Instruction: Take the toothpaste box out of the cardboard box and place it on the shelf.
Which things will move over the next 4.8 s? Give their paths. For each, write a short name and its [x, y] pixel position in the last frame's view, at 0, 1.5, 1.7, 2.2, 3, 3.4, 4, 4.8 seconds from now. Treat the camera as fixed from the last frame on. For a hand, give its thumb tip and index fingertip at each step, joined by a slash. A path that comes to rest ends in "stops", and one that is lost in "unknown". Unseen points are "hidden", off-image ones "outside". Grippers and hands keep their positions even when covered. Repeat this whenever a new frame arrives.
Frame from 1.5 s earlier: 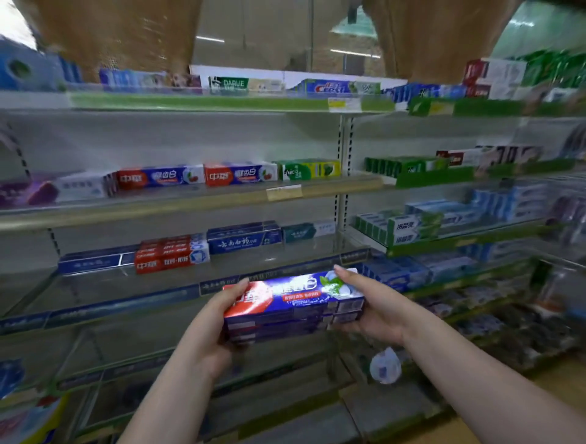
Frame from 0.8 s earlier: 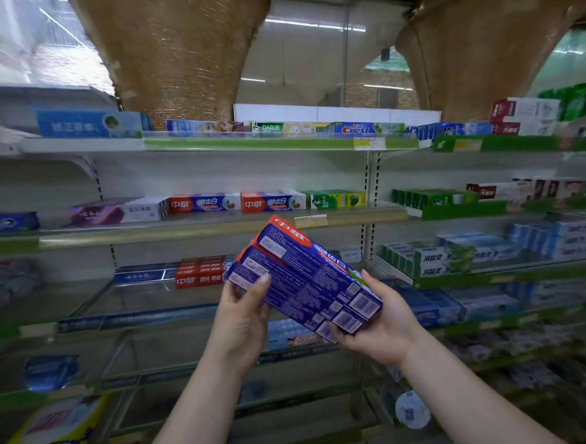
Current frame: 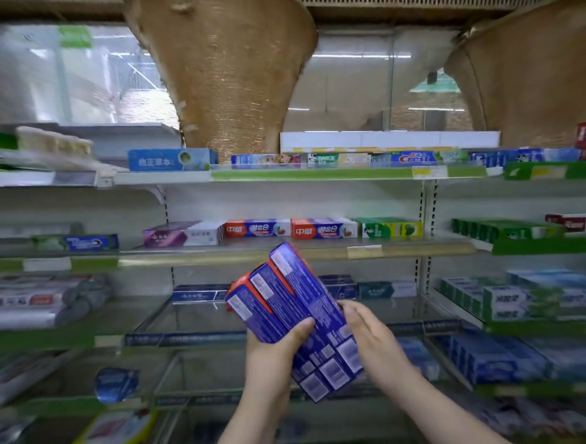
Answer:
blue and red toothpaste box with mint leaves: [320, 308] [255, 214] [266, 234] [258, 237] [255, 261] [251, 264] [215, 291] [221, 276]
blue and red toothpaste box with cherries: [299, 322] [228, 221] [243, 238] [236, 243] [238, 264] [230, 267] [197, 306] [208, 305]
blue and red toothpaste box with mint leaves: [277, 341] [201, 231] [204, 240] [198, 257] [211, 255] [206, 265] [179, 322] [194, 322]
left hand: [316, 327]/[291, 303] [239, 224]/[222, 201] [225, 201]/[225, 209] [181, 211]/[221, 238] [226, 230]/[218, 227] [220, 242]/[215, 239] [194, 291]/[209, 289] [201, 285]/[230, 281]
right hand: [339, 306]/[329, 303] [225, 248]/[250, 221] [228, 251]/[240, 242] [238, 254]/[231, 260] [227, 269]/[228, 275] [214, 280]/[228, 271] [208, 290]/[213, 291] [245, 268]/[230, 268]

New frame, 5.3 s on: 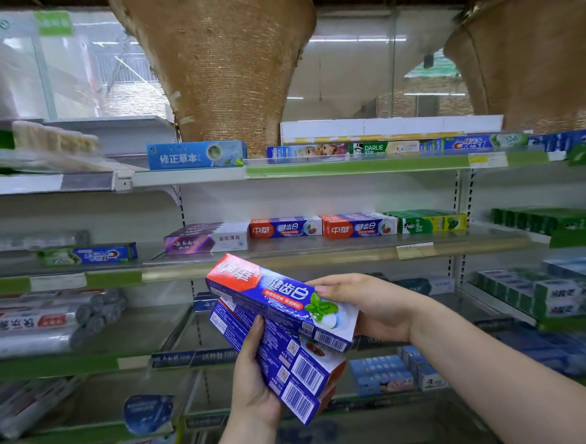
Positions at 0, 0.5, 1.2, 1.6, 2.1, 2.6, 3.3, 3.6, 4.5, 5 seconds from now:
blue and red toothpaste box with mint leaves: [280, 299] [285, 305] [339, 298] [366, 330] [342, 372] [326, 435] [309, 404] [318, 385] [312, 361] [314, 362]
blue and red toothpaste box with cherries: [277, 341] [280, 344] [322, 333] [345, 355] [317, 399] outside [264, 408] [272, 410] [277, 418] [280, 424]
blue and red toothpaste box with mint leaves: [264, 363] [265, 364] [309, 361] [333, 383] [304, 431] outside [256, 431] [266, 428] [269, 436] outside
left hand: [277, 325]/[290, 305] [277, 314]/[284, 308] [309, 313]/[318, 309] [330, 334]/[338, 331] [302, 378]/[305, 377] [267, 436]/[280, 439] [261, 394]/[265, 398] [268, 396]/[274, 401] [273, 406]/[272, 408] [276, 411]/[274, 416]
right hand: [313, 292]/[297, 293] [309, 306]/[299, 310] [375, 310]/[359, 297] [401, 342]/[388, 327] [376, 382]/[364, 361] [348, 433]/[341, 409] [320, 408]/[320, 384] [330, 389]/[328, 369] [329, 362]/[321, 349] [337, 362]/[326, 349]

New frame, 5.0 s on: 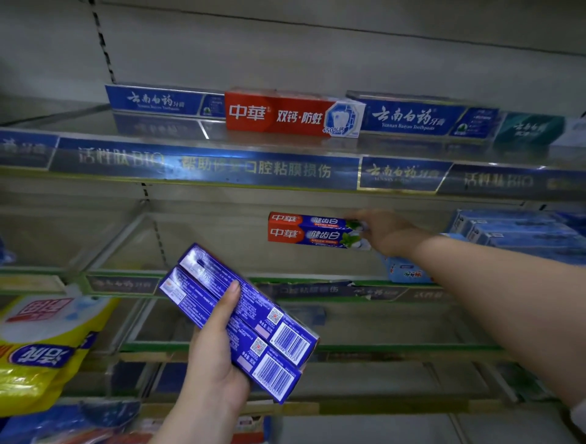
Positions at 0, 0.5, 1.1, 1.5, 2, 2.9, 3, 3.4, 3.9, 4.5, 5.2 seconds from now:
blue and red toothpaste box with cherries: [249, 306] [251, 315] [293, 296] [294, 290] [309, 243] [317, 243] [317, 244] [321, 243] stops
blue and red toothpaste box with mint leaves: [230, 335] [229, 341] [267, 334] [258, 337] [247, 325] [254, 325] [255, 326] [262, 319] [313, 305] [333, 298] [332, 272]
left hand: [245, 284]/[242, 291] [248, 295]/[248, 296] [286, 293]/[274, 286] [272, 295]/[266, 295] [260, 281]/[255, 280] [270, 285]/[260, 287] [270, 284]/[259, 288] [275, 279]/[269, 280] [329, 288]/[317, 274] [300, 281]/[293, 268] [299, 262]/[277, 249]
right hand: [360, 231]/[343, 212] [359, 228]/[343, 212] [309, 348]/[308, 318] [318, 355]/[318, 295] [341, 244]/[334, 217] [344, 244]/[345, 225] [344, 242]/[346, 223] [345, 253]/[347, 235] [354, 328]/[337, 313] [378, 296]/[366, 295] [368, 276]/[359, 243]

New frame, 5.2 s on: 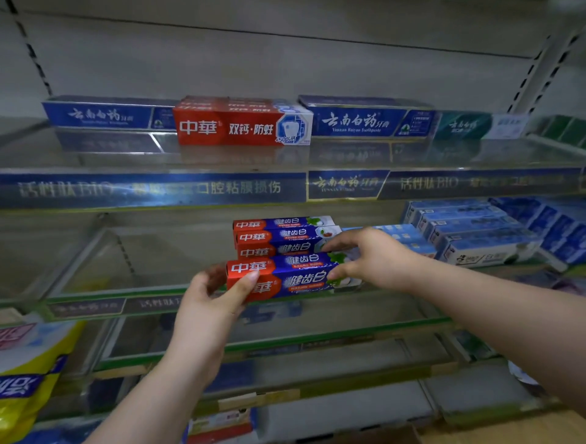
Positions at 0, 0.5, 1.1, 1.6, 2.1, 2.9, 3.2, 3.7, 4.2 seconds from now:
blue and red toothpaste box with cherries: [287, 240] [287, 240] [287, 240] [285, 227] [286, 220] [315, 218] [374, 210] [383, 209] [339, 208]
blue and red toothpaste box with mint leaves: [293, 275] [289, 255] [294, 261] [294, 261] [294, 261] [294, 261] [289, 259] [285, 243] [289, 241]
left hand: [258, 273]/[239, 259] [258, 256]/[244, 241] [231, 236]/[230, 240] [240, 231]/[238, 231] [249, 236]/[241, 213] [258, 265]/[232, 220] [249, 269]/[241, 244] [251, 253]/[239, 233] [234, 208]/[252, 218]
right hand: [326, 275]/[318, 244] [321, 258]/[320, 232] [344, 227]/[346, 217] [331, 228]/[334, 220] [331, 213]/[319, 215] [363, 201]/[353, 205] [394, 200]/[387, 202] [391, 199]/[379, 196] [340, 216]/[336, 212]

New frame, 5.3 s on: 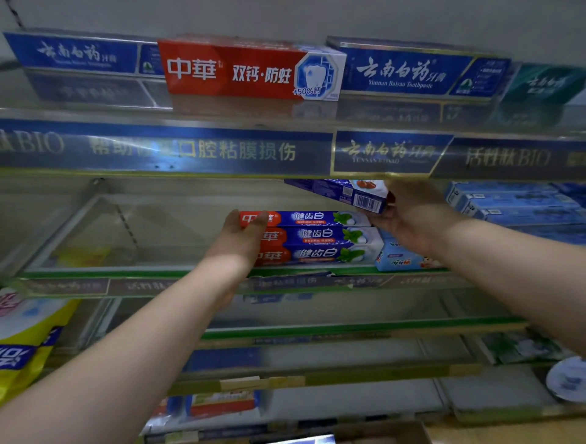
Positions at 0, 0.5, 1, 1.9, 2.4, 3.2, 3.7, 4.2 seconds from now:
blue and red toothpaste box with cherries: [341, 192] [344, 196] [341, 196] [379, 197] [377, 192] [330, 191] [357, 192] [359, 278]
blue and red toothpaste box with mint leaves: [313, 246] [314, 253] [312, 256] [308, 253] [309, 256] [315, 257] [311, 262] [311, 262]
left hand: [259, 206]/[247, 206] [251, 215]/[257, 212] [284, 266]/[247, 210] [274, 271]/[264, 218] [257, 197]/[249, 200] [284, 269]/[262, 207] [241, 209]/[225, 195] [266, 240]/[258, 227]
right hand: [360, 184]/[362, 185] [380, 188]/[371, 191] [381, 191]/[374, 192] [441, 194]/[424, 195] [397, 183]/[395, 184] [382, 182]/[374, 185] [385, 179]/[380, 178] [481, 273]/[461, 276]

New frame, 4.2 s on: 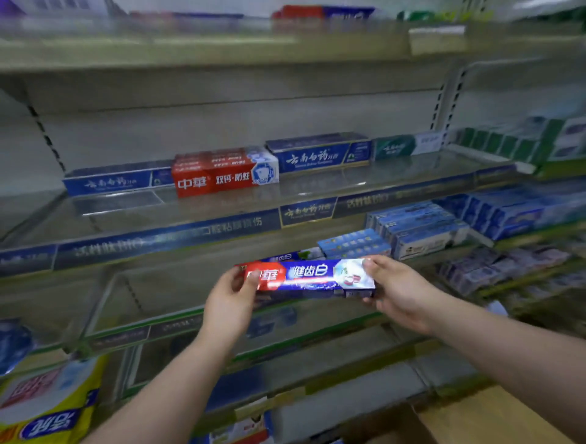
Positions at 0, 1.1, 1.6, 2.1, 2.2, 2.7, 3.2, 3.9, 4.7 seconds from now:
blue and red toothpaste box with cherries: [308, 277] outside outside outside [348, 11] [347, 35] [347, 34] [343, 38] [356, 26]
left hand: [256, 269]/[248, 264] outside outside outside outside [306, 26]/[292, 10] outside/[294, 11] outside [317, 1]/outside
right hand: [362, 260]/[354, 264] outside outside outside outside [403, 27]/[401, 25] outside/[386, 6] outside/[377, 13] outside/[400, 7]

